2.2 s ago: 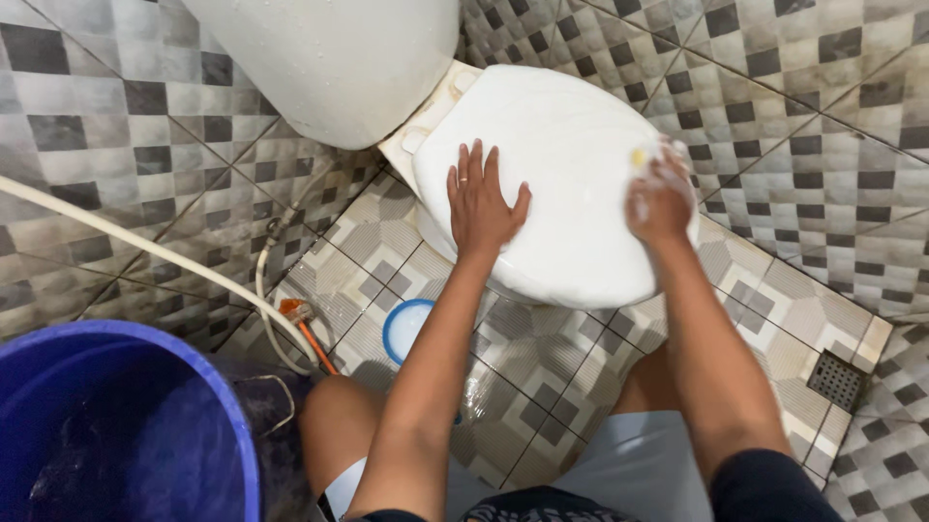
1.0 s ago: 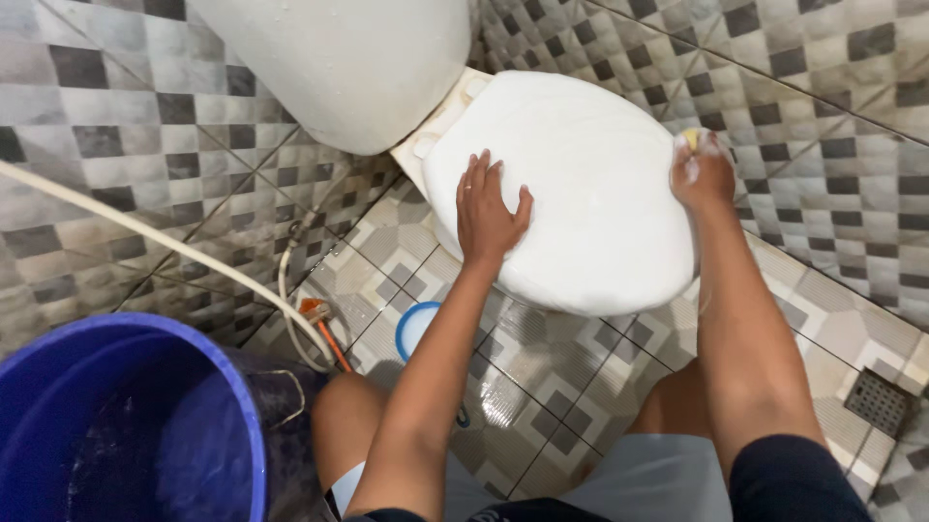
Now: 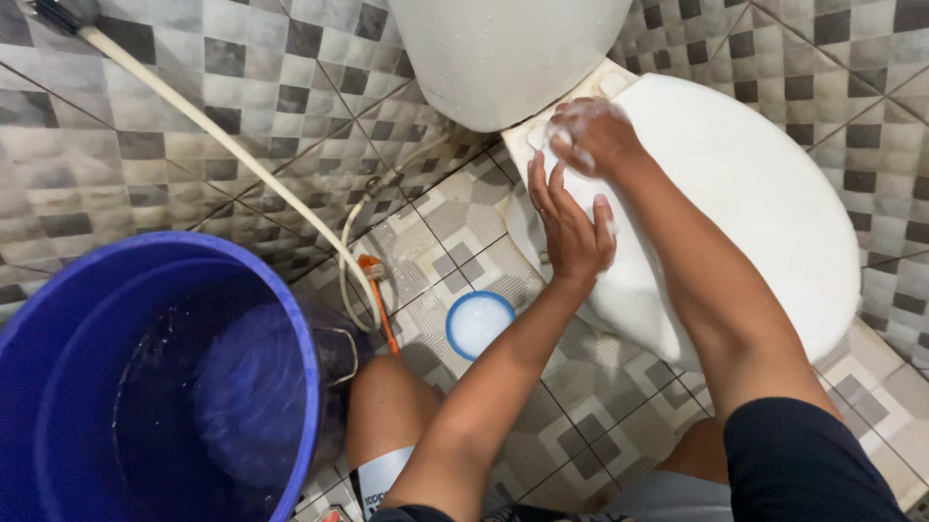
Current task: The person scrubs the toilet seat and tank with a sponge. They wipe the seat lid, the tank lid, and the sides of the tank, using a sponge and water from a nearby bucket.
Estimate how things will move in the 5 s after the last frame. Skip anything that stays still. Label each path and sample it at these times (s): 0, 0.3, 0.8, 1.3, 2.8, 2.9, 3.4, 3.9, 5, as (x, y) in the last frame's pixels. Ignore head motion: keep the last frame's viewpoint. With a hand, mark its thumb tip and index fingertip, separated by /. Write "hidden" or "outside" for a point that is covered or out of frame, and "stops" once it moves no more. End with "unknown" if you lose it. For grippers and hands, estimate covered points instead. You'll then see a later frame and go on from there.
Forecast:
yellow and green sponge: (573, 128) (608, 109) (621, 204) (635, 313) (526, 309) (505, 307) (510, 296) hidden (495, 244)
left hand: (601, 194)/(556, 162) (595, 193)/(552, 161) (579, 223)/(557, 173) (631, 239)/(627, 198) (495, 308)/(494, 292) (483, 315)/(485, 301) (497, 328)/(497, 321) (492, 341)/(495, 331) (475, 243)/(486, 249)
right hand: (553, 141)/(553, 124) (593, 126)/(590, 101) (536, 207)/(533, 186) (611, 322)/(619, 313) (523, 318)/(537, 297) (506, 321)/(516, 304) (492, 304)/(492, 297) (490, 319)/(495, 311) (491, 262)/(487, 248)

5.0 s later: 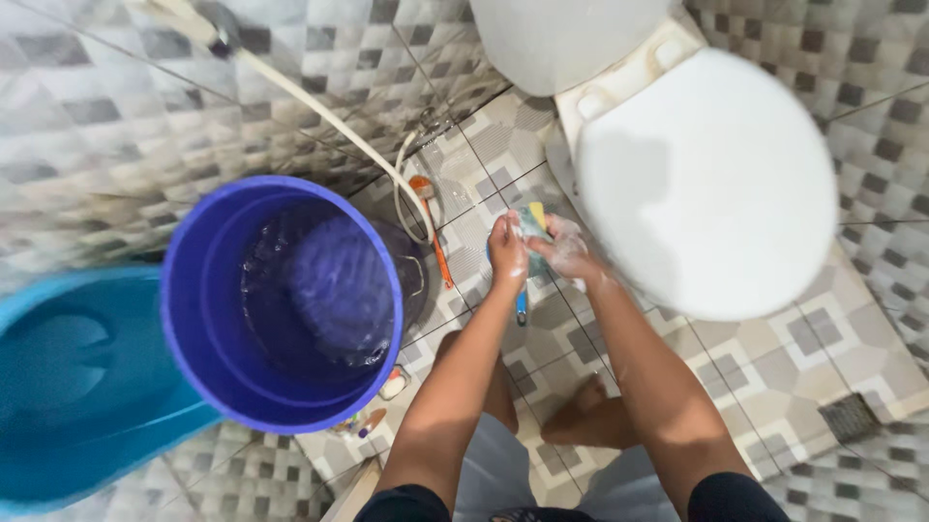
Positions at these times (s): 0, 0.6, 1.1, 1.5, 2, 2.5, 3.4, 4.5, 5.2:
yellow and green sponge: (533, 222) outside outside outside outside outside outside outside outside
left hand: (516, 218)/(524, 222) (492, 97)/(486, 82) (528, 10)/outside outside outside (558, 3)/outside outside (556, 1)/outside (555, 5)/outside
right hand: (529, 237)/(526, 224) (519, 15)/outside (569, 3)/outside outside outside outside outside outside outside

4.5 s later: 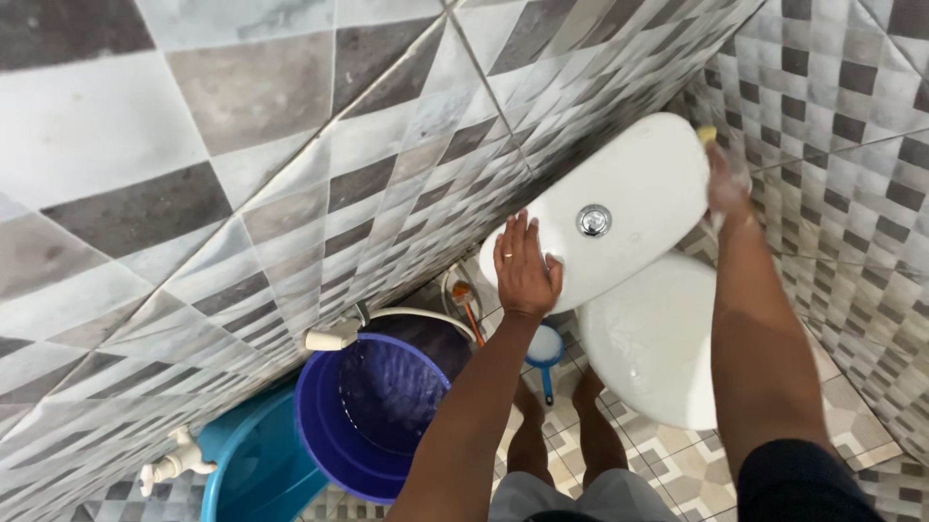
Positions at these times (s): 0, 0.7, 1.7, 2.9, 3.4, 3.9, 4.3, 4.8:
yellow and green sponge: (710, 142) (565, 204) (569, 282) (650, 204) (567, 193) (703, 93) (659, 220) (605, 154)
left hand: (549, 258)/(531, 222) (548, 260)/(523, 225) (521, 280)/(506, 249) (548, 239)/(528, 211) (550, 234)/(523, 210) (545, 236)/(523, 205) (548, 234)/(526, 200) (546, 236)/(518, 205)
right hand: (736, 146)/(738, 137) (563, 194)/(563, 168) (553, 291)/(545, 269) (629, 204)/(648, 170) (537, 212)/(537, 196) (670, 110)/(678, 95) (628, 225)/(640, 184) (562, 169)/(571, 171)

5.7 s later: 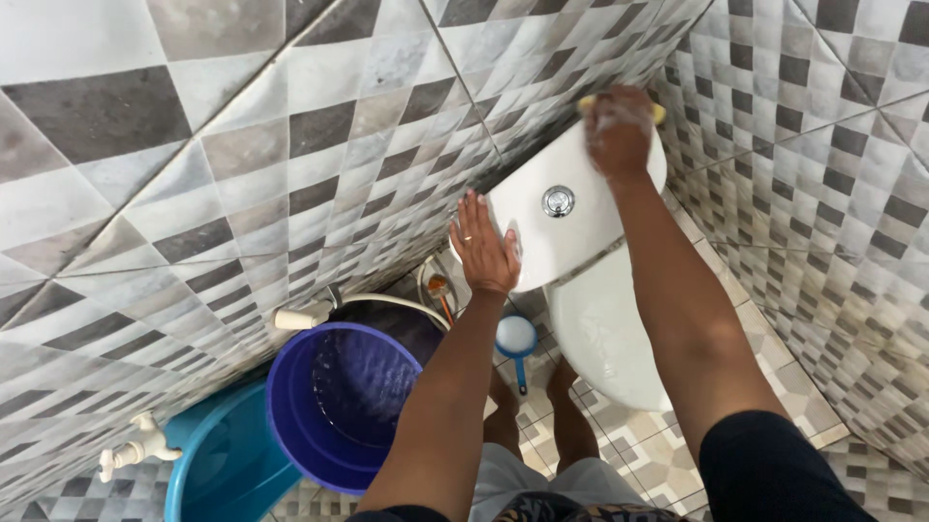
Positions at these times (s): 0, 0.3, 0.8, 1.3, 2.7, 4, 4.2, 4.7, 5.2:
yellow and green sponge: (621, 109) (518, 163) (544, 151) (664, 89) (581, 161) (501, 254) (490, 209) (539, 263) (663, 146)
left hand: (511, 231)/(479, 198) (498, 230)/(462, 202) (508, 224)/(478, 198) (521, 222)/(500, 190) (516, 224)/(499, 189) (447, 273)/(454, 245) (444, 276)/(446, 256) (491, 263)/(468, 239) (529, 218)/(492, 192)
right hand: (586, 103)/(594, 110) (482, 182)/(497, 183) (519, 167)/(528, 160) (663, 93)/(673, 80) (568, 171)/(568, 143) (476, 275)/(467, 250) (461, 227)/(460, 196) (528, 275)/(522, 257) (645, 150)/(674, 124)

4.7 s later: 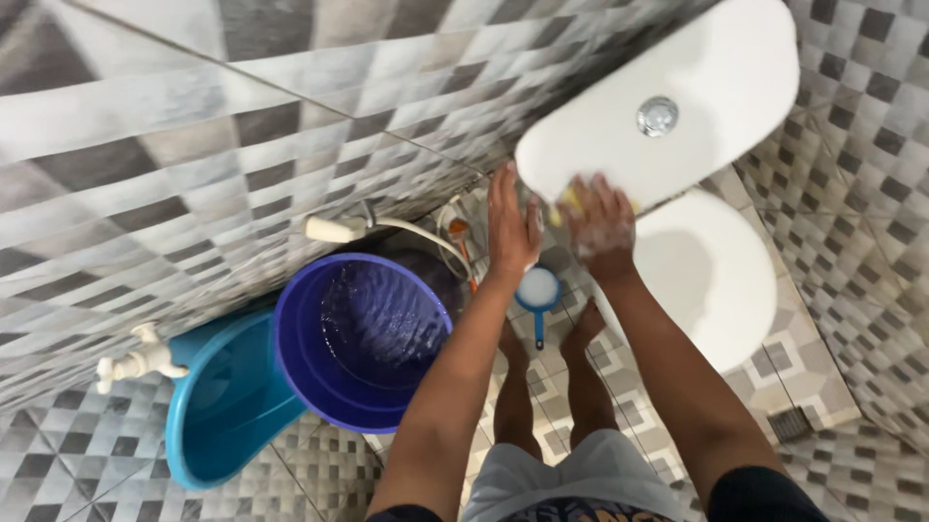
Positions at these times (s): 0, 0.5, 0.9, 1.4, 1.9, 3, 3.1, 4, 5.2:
yellow and green sponge: (584, 202) (754, 72) (669, 127) (584, 82) (650, 44) (663, 156) (643, 172) (708, 94) (682, 139)
left hand: (535, 194)/(511, 165) (583, 147)/(545, 112) (584, 145)/(562, 114) (589, 138)/(549, 110) (592, 141)/(552, 116) (598, 157)/(587, 111) (590, 157)/(584, 112) (593, 147)/(570, 111) (589, 160)/(575, 111)
right hand: (570, 214)/(566, 193) (731, 76)/(772, 46) (644, 132)/(656, 88) (553, 102)/(564, 100) (608, 47)/(631, 47) (642, 156)/(645, 130) (622, 173)/(624, 143) (685, 102)/(696, 62) (654, 143)/(658, 111)

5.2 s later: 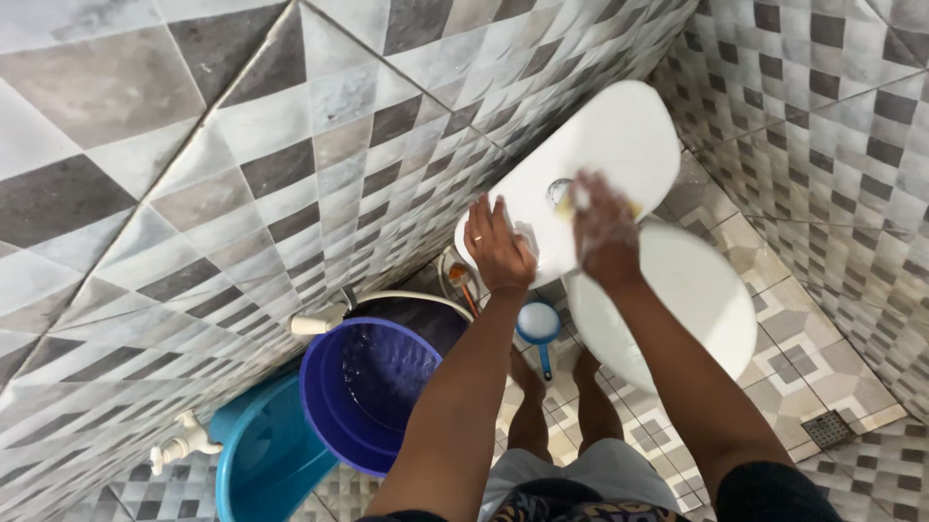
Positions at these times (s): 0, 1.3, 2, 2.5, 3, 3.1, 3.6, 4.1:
yellow and green sponge: (594, 206) (635, 100) (646, 109) (637, 194) (687, 115) (700, 156) (648, 118) (610, 215)
right hand: (570, 212)/(568, 186) (590, 123)/(600, 89) (622, 111)/(630, 69) (611, 185)/(647, 155) (693, 113)/(704, 95) (694, 167)/(704, 154) (623, 124)/(639, 93) (598, 226)/(634, 209)

